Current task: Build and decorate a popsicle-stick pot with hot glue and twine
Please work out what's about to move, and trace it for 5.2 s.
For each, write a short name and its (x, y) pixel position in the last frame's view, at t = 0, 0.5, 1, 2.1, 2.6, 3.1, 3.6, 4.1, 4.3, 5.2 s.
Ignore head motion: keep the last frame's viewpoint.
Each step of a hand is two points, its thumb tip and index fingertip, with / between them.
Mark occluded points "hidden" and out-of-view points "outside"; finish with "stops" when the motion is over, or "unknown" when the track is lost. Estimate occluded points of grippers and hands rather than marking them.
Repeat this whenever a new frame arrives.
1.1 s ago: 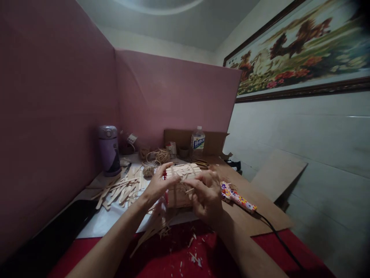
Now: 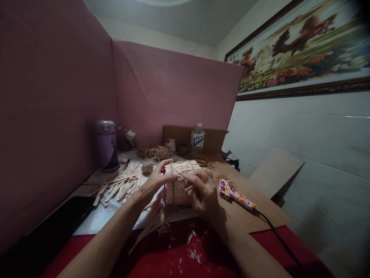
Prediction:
right hand: (191, 187)/(182, 176) (190, 188)/(182, 179) (189, 188)/(181, 180) (189, 188)/(181, 179) (190, 187)/(181, 180) (190, 187)/(181, 179) (192, 186)/(183, 177) (194, 185)/(186, 176) (197, 183)/(190, 173) (191, 187)/(182, 177)

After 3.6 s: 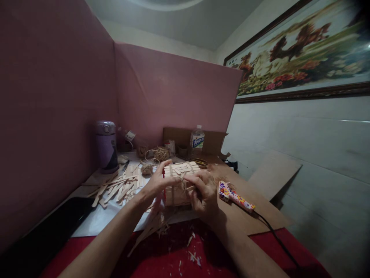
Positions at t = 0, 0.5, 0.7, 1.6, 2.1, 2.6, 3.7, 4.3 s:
left hand: (180, 177)/(172, 161) (180, 178)/(172, 161) (180, 177)/(172, 161) (178, 173)/(174, 161) (178, 175)/(174, 161) (176, 175)/(174, 161) (179, 178)/(173, 162) (176, 171)/(173, 163)
right hand: (193, 187)/(184, 179) (194, 186)/(186, 177) (197, 184)/(190, 174) (191, 188)/(182, 179) stops

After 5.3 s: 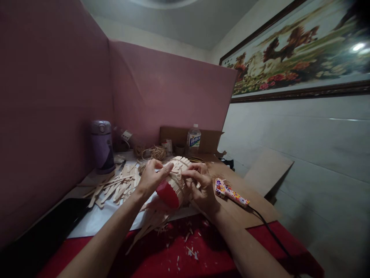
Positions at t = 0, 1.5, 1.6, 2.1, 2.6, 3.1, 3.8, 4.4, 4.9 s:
popsicle-stick pot with red base: (175, 183) (173, 177) stops
left hand: (171, 163)/(164, 168) (177, 163)/(178, 155) (177, 163)/(177, 155) (178, 165)/(178, 156) (178, 165)/(179, 155) (174, 162)/(175, 155) stops
right hand: (188, 179)/(181, 175) (188, 179)/(181, 169) (187, 178)/(180, 167) (185, 179)/(177, 170) (186, 177)/(178, 169) (200, 172)/(197, 174) (178, 168)/(170, 165) (229, 187)/(227, 182) unknown

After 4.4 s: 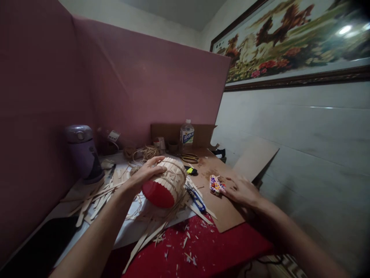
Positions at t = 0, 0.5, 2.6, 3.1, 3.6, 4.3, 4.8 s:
floral hot glue gun: (220, 186) hidden (190, 178) (190, 174) (187, 172) stops

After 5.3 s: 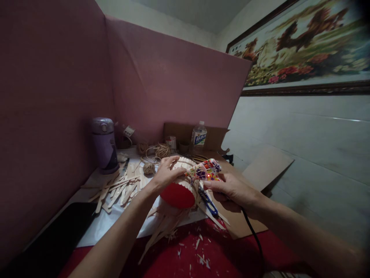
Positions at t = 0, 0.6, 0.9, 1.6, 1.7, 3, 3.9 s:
right hand: (202, 181)/(210, 189) (203, 182)/(216, 188) (205, 182)/(216, 187) (203, 182)/(218, 191) stops

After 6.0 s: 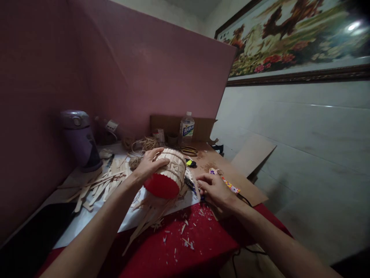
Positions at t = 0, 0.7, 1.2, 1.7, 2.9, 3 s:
thin wooden stick strip: (195, 185) (186, 175) (178, 165) (174, 163) stops
right hand: (201, 180)/(197, 183) (213, 194)/(219, 202) (189, 170)/(179, 166) (190, 166)/(177, 163) (191, 166)/(181, 164) (190, 167)/(179, 165)

